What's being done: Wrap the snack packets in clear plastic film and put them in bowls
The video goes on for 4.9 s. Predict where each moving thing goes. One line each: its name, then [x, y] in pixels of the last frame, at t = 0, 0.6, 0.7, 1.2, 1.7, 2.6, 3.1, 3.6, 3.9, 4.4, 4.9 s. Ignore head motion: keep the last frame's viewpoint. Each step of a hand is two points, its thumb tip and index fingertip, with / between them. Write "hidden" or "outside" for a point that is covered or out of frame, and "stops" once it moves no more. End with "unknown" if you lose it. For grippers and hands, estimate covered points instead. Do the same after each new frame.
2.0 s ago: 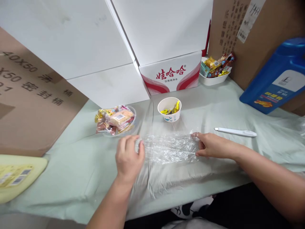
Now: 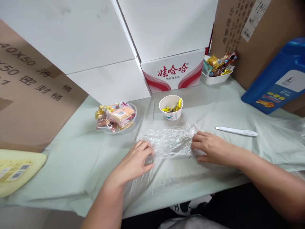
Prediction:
clear plastic film sheet: [171, 142] [174, 143] [174, 143] [168, 142] [179, 143] [194, 161] [191, 161] [183, 147] stops
left hand: [150, 162]/[152, 158] [145, 144]/[146, 143] [146, 140]/[146, 137] [161, 149]/[159, 133] [165, 154]/[167, 145] [185, 189]/[199, 182] [183, 175]/[185, 159] [178, 164]/[184, 162] [175, 158]/[178, 152] [173, 155]/[177, 149] [181, 165]/[185, 153]
right hand: [197, 157]/[192, 150] [207, 141]/[206, 144] [204, 138]/[204, 142] [186, 167]/[178, 138] [207, 149]/[201, 142] [183, 143]/[181, 142] [179, 143]/[182, 143] [188, 169]/[184, 155] [188, 156]/[186, 157] [192, 141]/[189, 139] [180, 173]/[175, 140]

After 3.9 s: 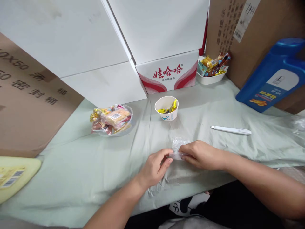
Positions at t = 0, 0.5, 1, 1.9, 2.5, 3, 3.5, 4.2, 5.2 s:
clear plastic bowl: [116, 123] [116, 123] [116, 123] [116, 123] [116, 123] [116, 123] [116, 123] [115, 128] [123, 110]
bunch of wrapped snack packets: [110, 120] [110, 120] [110, 120] [110, 120] [110, 120] [110, 120] [112, 121] [111, 124] [102, 134]
left hand: [170, 159]/[174, 153] [169, 156]/[173, 150] [177, 166]/[181, 154] [175, 160]/[180, 156] [169, 125]/[164, 109] [175, 117]/[176, 105] [133, 114]/[116, 100] [126, 124]/[116, 111] [120, 136]/[98, 126]
right hand: [184, 156]/[182, 158] [188, 141]/[185, 139] [176, 174]/[170, 141] [175, 163]/[173, 140] [176, 159]/[176, 137] [177, 159]/[175, 137] [176, 157]/[174, 137] [125, 118]/[129, 122] [131, 111]/[134, 113]

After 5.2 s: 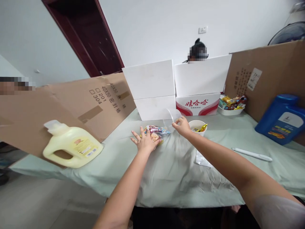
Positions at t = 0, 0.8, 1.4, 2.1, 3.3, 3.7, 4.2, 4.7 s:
white paper bowl: [197, 128] [200, 128] [185, 117] [217, 113] [215, 124] stops
clear plastic bowl: [172, 121] [180, 126] [180, 126] [192, 126] stops
red and orange snack packet: [153, 139] [153, 139] [153, 139] [153, 139] [153, 139] [154, 137] [204, 152] [204, 152]
white utility knife: [253, 155] [253, 155] [253, 155] [253, 155] [253, 155] [240, 149] [219, 141] [231, 148]
bunch of small yellow candies: [201, 128] [208, 122] [200, 125] [191, 127] stops
left hand: [160, 139]/[148, 129] [178, 131]/[181, 128] [183, 133]/[183, 128] [204, 161]/[206, 151] [182, 140]/[183, 138] [158, 141]/[153, 132] [198, 158]/[198, 145] [202, 159]/[199, 141]
right hand: [173, 123]/[174, 125] [203, 131]/[202, 133] [192, 116]/[194, 115] [226, 113]/[223, 115] [221, 124]/[221, 125] [243, 152]/[242, 150] [219, 144]/[215, 141] [228, 149]/[225, 149]

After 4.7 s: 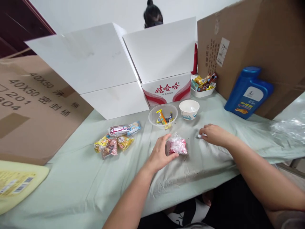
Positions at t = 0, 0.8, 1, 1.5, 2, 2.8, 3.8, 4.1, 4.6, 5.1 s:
clear plastic film sheet: [177, 144] [167, 142] [167, 142] [176, 137] [170, 155] [173, 154] [170, 149] [173, 147] [173, 155] [172, 151]
red and orange snack packet: [177, 146] [173, 142] [172, 142] [171, 140] [173, 142] [175, 143] [162, 120] stops
white utility knife: [203, 136] [214, 133] stops
left hand: [176, 153]/[171, 135] [152, 142]/[154, 143] [147, 142]/[151, 140] [160, 140]/[163, 140] [169, 169]/[171, 171] [173, 151]/[173, 139] [166, 129]/[166, 126] [168, 159]/[165, 138] [171, 164]/[173, 148] [167, 169]/[164, 161]
right hand: [201, 135]/[199, 135] [190, 129]/[189, 130] [195, 126]/[192, 126] [198, 133]/[193, 138] [188, 156]/[183, 158] [179, 143]/[175, 139] [181, 157]/[175, 138] [183, 160]/[178, 135] [184, 176]/[171, 148] [195, 172]/[184, 154]

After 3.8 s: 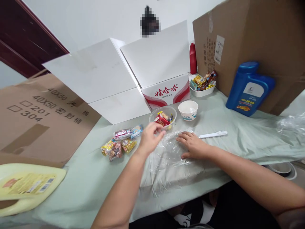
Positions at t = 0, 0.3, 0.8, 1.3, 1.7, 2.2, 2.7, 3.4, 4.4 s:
clear plastic film sheet: [171, 150] [174, 148] [174, 156] [172, 153] [173, 151] [175, 154] [175, 150] [177, 154] [175, 148]
left hand: [165, 131]/[165, 128] [169, 160]/[166, 140] [171, 165]/[173, 149] [166, 170]/[163, 162] [156, 176]/[159, 180] [155, 149]/[155, 150] [155, 146]/[155, 147] [165, 161]/[165, 144] [154, 151]/[154, 149]
right hand: [182, 158]/[176, 139] [183, 161]/[178, 136] [184, 177]/[171, 149] [193, 172]/[183, 155] [205, 165]/[203, 167] [197, 145]/[194, 144] [194, 138]/[196, 138] [198, 167]/[185, 143] [194, 138]/[196, 139]

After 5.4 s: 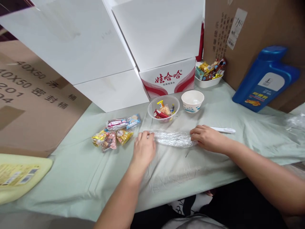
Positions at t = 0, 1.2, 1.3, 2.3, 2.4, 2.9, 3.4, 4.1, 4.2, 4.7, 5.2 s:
clear plastic film sheet: [173, 138] [185, 144] [185, 144] [182, 143] [183, 142] [183, 140] [176, 142] [187, 98] [193, 100] stops
light blue snack packet: [133, 121] [133, 121] [133, 121] [133, 121] [133, 121] [133, 121] [133, 121] [133, 121] [133, 121] [134, 123] [175, 138]
left hand: [152, 141]/[155, 135] [183, 157]/[187, 158] [184, 158]/[187, 159] [173, 152]/[183, 152] [175, 151]/[182, 151] [181, 153]/[185, 146] [176, 147]/[176, 150] [177, 153]/[175, 151] [178, 153]/[175, 151] [176, 151]/[176, 149] [172, 151]/[176, 147]
right hand: [198, 140]/[193, 142] [185, 130]/[184, 128] [187, 127]/[186, 125] [190, 145]/[184, 147] [188, 136]/[184, 137] [187, 132]/[187, 133] [183, 146]/[177, 147] [182, 94]/[179, 93] [160, 107]/[157, 106] [140, 123]/[136, 121] [179, 129]/[182, 138]

